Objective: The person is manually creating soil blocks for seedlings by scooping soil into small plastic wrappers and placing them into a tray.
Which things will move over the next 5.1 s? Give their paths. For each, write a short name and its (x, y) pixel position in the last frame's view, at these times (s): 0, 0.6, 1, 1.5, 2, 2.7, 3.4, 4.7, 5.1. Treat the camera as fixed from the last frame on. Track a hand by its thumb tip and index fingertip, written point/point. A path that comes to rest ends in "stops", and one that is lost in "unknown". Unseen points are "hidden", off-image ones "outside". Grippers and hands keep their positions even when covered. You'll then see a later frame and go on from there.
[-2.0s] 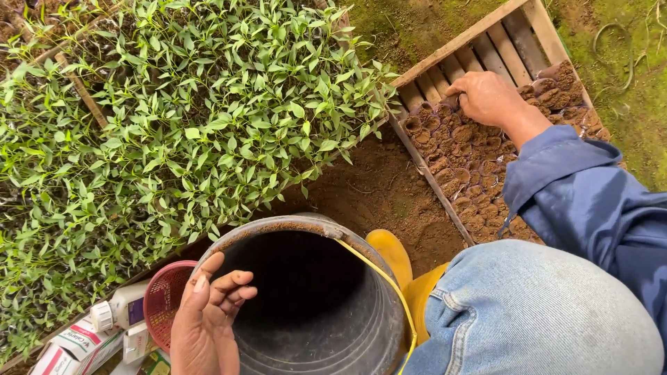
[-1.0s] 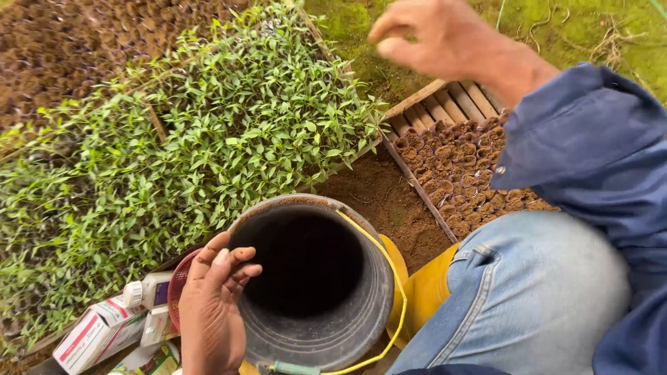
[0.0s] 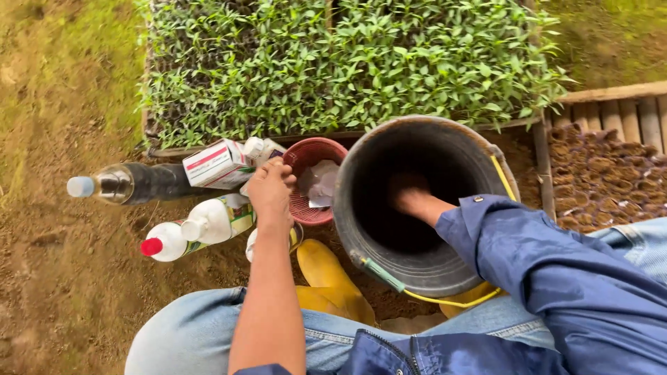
small clear plastic wrapper: hidden hidden hidden hidden (314, 185) (322, 182) (300, 173) (275, 178) (259, 173)
left hand: (283, 165)/(285, 163) (316, 189)/(314, 186) (320, 187)/(321, 190) (308, 187)/(314, 183) (304, 185)/(307, 183) (318, 180)/(315, 180) (295, 178)/(292, 178) (276, 179)/(271, 179) (250, 181)/(252, 182)
right hand: (393, 193)/(389, 195) (381, 233)/(379, 234) (377, 221)/(384, 229) (386, 214)/(388, 216) (388, 210)/(390, 193) (387, 199)/(401, 181) (389, 193)/(403, 181) (296, 181)/(297, 180) (308, 177)/(312, 173)

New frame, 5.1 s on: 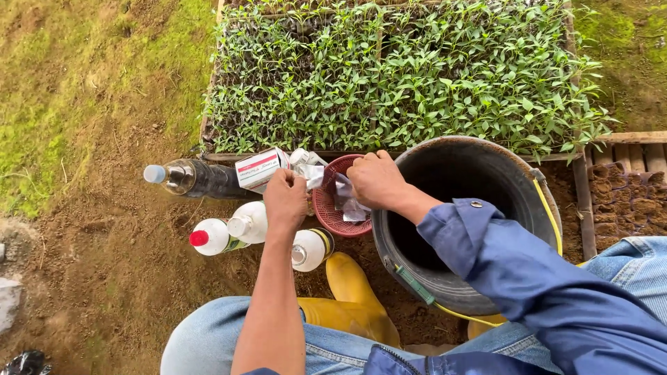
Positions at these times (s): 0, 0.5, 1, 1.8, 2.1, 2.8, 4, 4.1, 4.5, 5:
small clear plastic wrapper: (312, 176) (307, 161) (320, 162) (405, 129) (411, 133) (406, 136) (404, 145) (404, 145) (403, 153) (405, 147)
small clear plastic wrapper: (343, 185) (343, 201) hidden hidden hidden hidden hidden hidden hidden hidden
left hand: (303, 182)/(304, 184) (294, 167)/(297, 173) (311, 165)/(312, 170) (402, 139)/(406, 147) (409, 135)/(413, 142) (406, 139)/(404, 139) (398, 134)/(397, 138) (397, 133)/(396, 140) (390, 132)/(397, 146) (404, 132)/(401, 138)
right hand: (353, 186)/(356, 183) (352, 191)/(357, 192) (337, 152)/(346, 161) (413, 119)/(408, 136) (421, 122)/(420, 134) (410, 137)/(410, 142) (408, 140)/(410, 145) (409, 138)/(409, 145) (413, 134)/(410, 152) (411, 135)/(405, 141)

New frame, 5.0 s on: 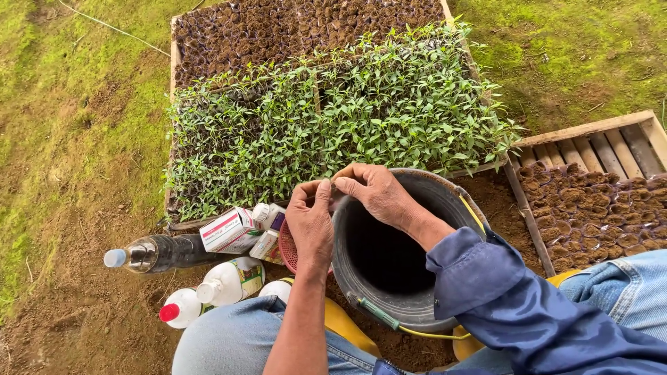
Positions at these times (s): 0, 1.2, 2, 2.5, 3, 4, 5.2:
small clear plastic wrapper: (333, 190) (336, 182) (338, 182) (335, 184) (340, 183) (335, 183) (338, 172)
left hand: (329, 177)/(329, 182) (320, 175)/(336, 176) (320, 178)/(328, 185) (317, 177)/(324, 183) (337, 179)/(338, 183) (319, 175)/(327, 185) (304, 172)/(327, 168)
right hand: (335, 178)/(333, 183) (340, 172)/(339, 186) (334, 173)/(337, 189) (342, 172)/(344, 179) (347, 166)/(348, 176) (343, 176)/(346, 188) (348, 173)/(350, 182)

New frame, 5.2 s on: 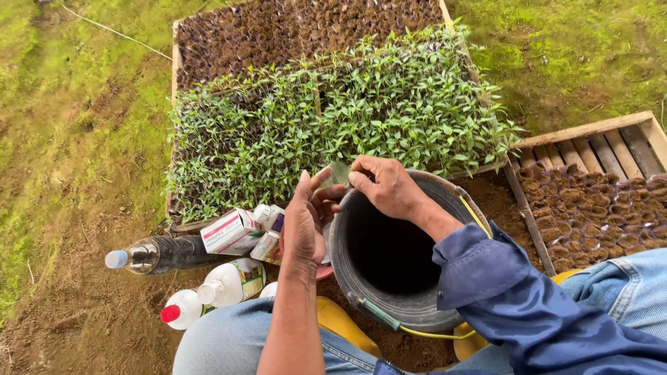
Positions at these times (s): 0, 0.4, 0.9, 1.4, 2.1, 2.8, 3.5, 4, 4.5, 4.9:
small clear plastic wrapper: (339, 173) (320, 171) (336, 180) (344, 187) (346, 191) (383, 218) (381, 213) (383, 211) (384, 209) (378, 211)
black bucket with yellow handle: (409, 250) (409, 250) (425, 241) (426, 246) (415, 245) stops
left hand: (304, 173)/(328, 170) (309, 173)/(314, 169) (353, 201)/(332, 177) (355, 211)/(339, 180) (347, 210)/(347, 189) (379, 235)/(386, 229) (383, 230)/(388, 225) (386, 230)/(387, 225) (387, 221)/(390, 214) (384, 224)/(385, 214)
right hand: (349, 174)/(350, 184) (386, 219)/(390, 223) (424, 246)/(430, 248) (397, 285)/(398, 280) (378, 221)/(376, 230) (404, 161)/(395, 173) (387, 162)/(376, 171) (385, 172)/(373, 162) (394, 175)/(377, 199) (380, 195)/(382, 209)

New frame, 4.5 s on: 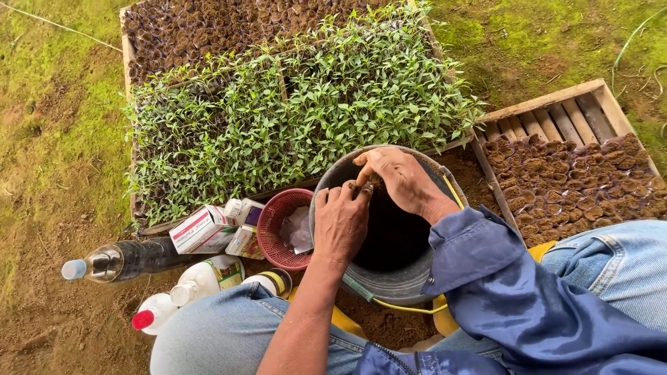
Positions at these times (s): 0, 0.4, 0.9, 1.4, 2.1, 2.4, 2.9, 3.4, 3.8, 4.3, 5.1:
small clear plastic wrapper: (361, 189) (355, 192) (333, 177) (333, 179) (340, 205) (351, 202) (349, 205) (348, 199) (343, 205) (338, 202) (339, 191)
black bucket with yellow handle: (388, 224) (388, 224) (394, 223) (389, 242) (380, 230) stops
left hand: (365, 201)/(367, 194) (362, 204)/(363, 195) (342, 199)/(339, 179) (345, 197)/(344, 175) (344, 225)/(349, 210) (348, 221)/(357, 210) (353, 219)/(358, 216) (348, 215)/(353, 204) (345, 220)/(347, 207) (344, 216)/(347, 209) (315, 188)/(325, 174)
right hand: (367, 154)/(352, 180) (355, 176)/(359, 189) (358, 236)/(364, 234) (363, 275)/(357, 268) (368, 186)/(364, 200) (368, 147)/(365, 167) (351, 159)/(345, 181) (369, 186)/(345, 198) (362, 198)/(343, 205) (362, 191)/(334, 188) (338, 200)/(327, 190)

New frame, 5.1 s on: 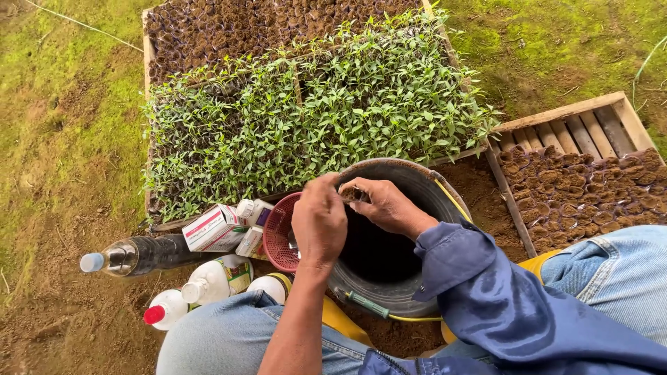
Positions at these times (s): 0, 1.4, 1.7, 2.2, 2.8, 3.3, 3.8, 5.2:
small clear plastic wrapper: (352, 195) (343, 189) (342, 196) (317, 183) (312, 186) (323, 191) (330, 194) (360, 198)
left hand: (329, 191)/(339, 177) (321, 172)/(348, 189) (323, 170)/(341, 194) (294, 167)/(328, 174) (290, 172)/(324, 177) (302, 173)/(333, 180) (306, 175)/(342, 186) (353, 175)/(363, 192)
right hand: (350, 203)/(340, 193) (367, 178)/(325, 165) (360, 182)/(327, 179) (408, 240)/(410, 240) (373, 266)/(374, 265) (380, 279)/(385, 275) (369, 162)/(376, 186) (359, 163)/(337, 189)

